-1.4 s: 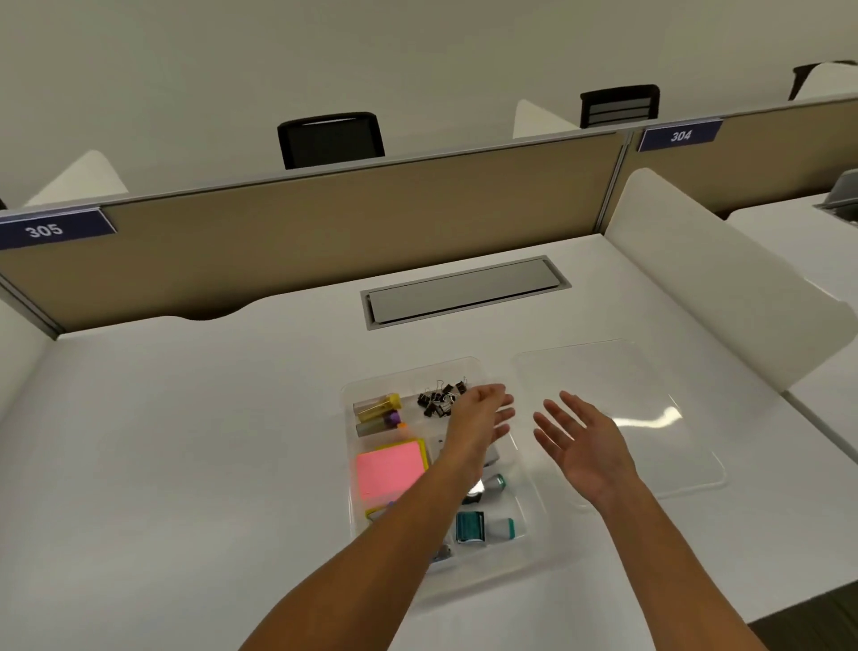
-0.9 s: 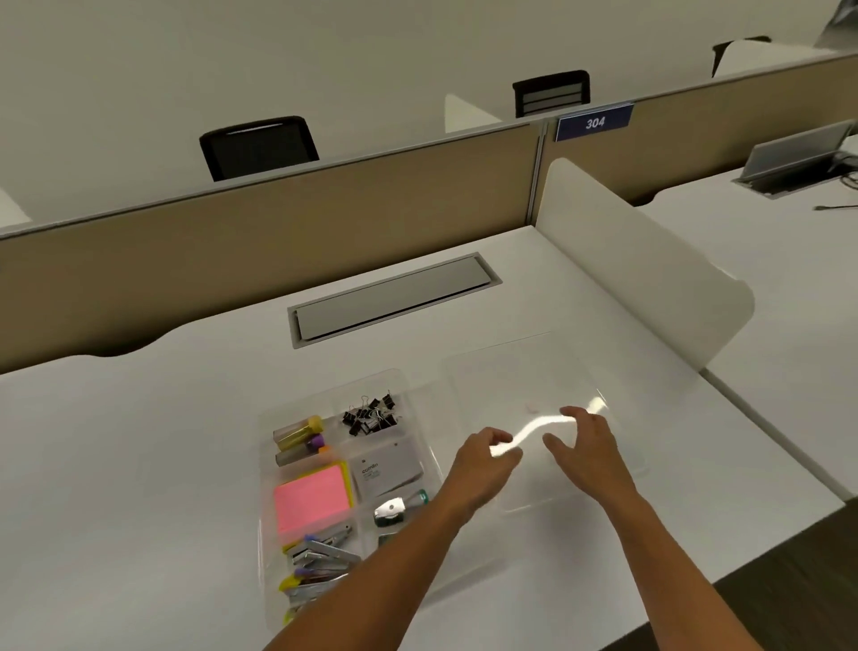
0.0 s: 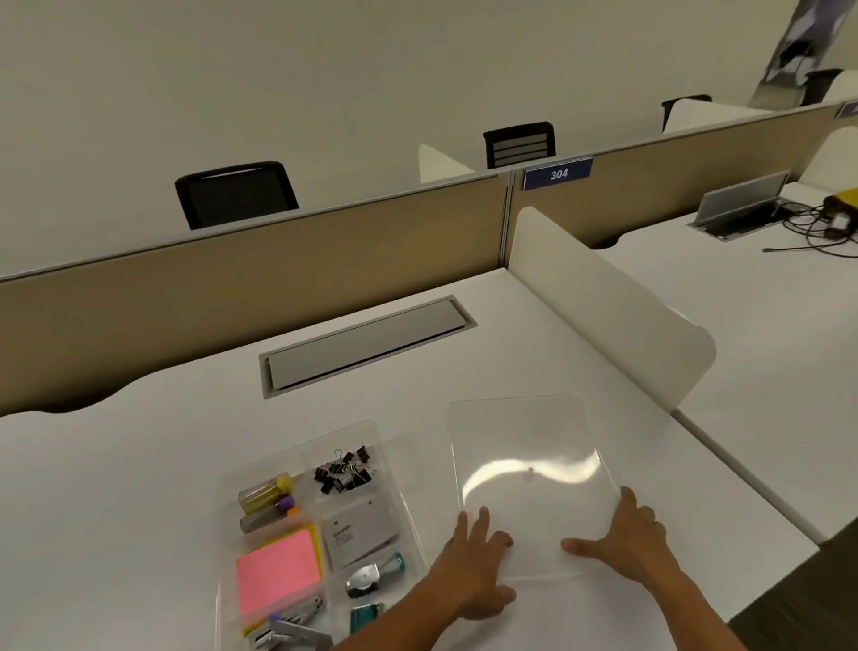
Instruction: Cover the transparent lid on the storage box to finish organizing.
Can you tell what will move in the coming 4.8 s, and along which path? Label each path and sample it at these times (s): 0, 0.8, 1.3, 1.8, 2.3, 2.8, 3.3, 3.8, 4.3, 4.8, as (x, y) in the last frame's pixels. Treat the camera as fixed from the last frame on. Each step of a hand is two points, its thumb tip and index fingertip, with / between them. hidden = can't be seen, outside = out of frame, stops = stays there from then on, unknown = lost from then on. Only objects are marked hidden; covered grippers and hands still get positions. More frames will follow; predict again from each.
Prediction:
transparent plastic box lid: (531, 477) (543, 519) (556, 610) (533, 551) (403, 601) (319, 570) (313, 544) stops
left hand: (515, 591)/(509, 536) (607, 605)/(551, 487) (495, 605)/(514, 552) (432, 565)/(407, 511) (285, 616)/(277, 579) (225, 585)/(211, 565) (224, 561)/(219, 562) outside outside outside
right hand: (558, 543)/(629, 492) outside/(506, 646) outside/(800, 626) (615, 539)/(642, 476) (483, 591)/(493, 516) (374, 557)/(407, 497) (391, 530)/(403, 485) (431, 596)/(432, 585) (441, 600)/(442, 598) (444, 610)/(444, 613)

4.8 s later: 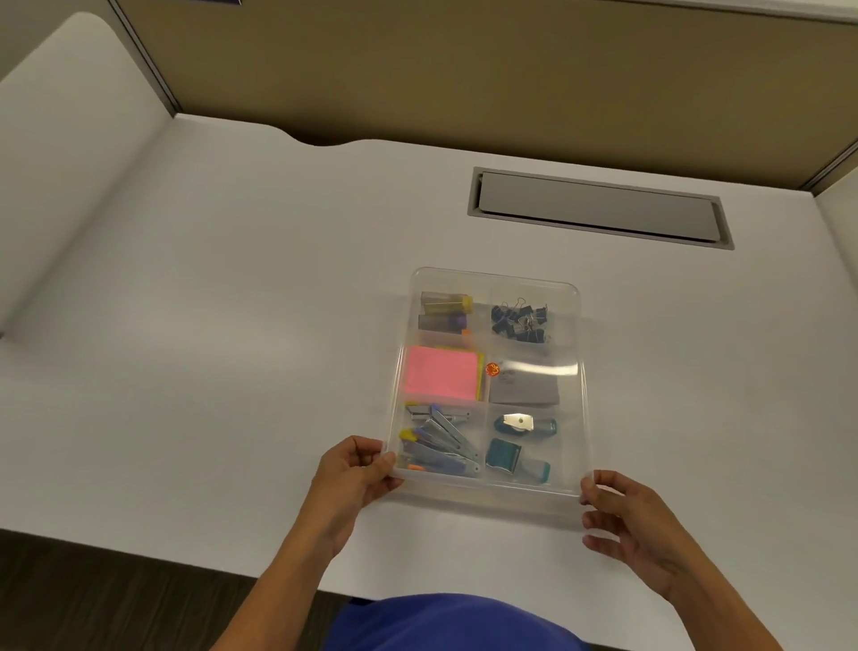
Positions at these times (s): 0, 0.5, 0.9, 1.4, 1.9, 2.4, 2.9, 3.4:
transparent plastic box lid: (493, 373) (490, 373) (491, 372) (494, 371) (491, 373) (490, 371) (490, 370) (496, 355)
left hand: (390, 458)/(388, 452) (392, 463)/(388, 457) (409, 368)/(397, 333) (478, 314)/(436, 276) (481, 326)/(435, 275) (473, 331)/(452, 293) (480, 403)/(438, 336) (483, 381)/(447, 319)
right hand: (580, 489)/(575, 491) (575, 478)/(581, 485) (562, 424)/(587, 387) (519, 327)/(567, 291) (509, 331)/(562, 293) (519, 336)/(558, 302) (504, 411)/(553, 363) (506, 389)/(555, 346)

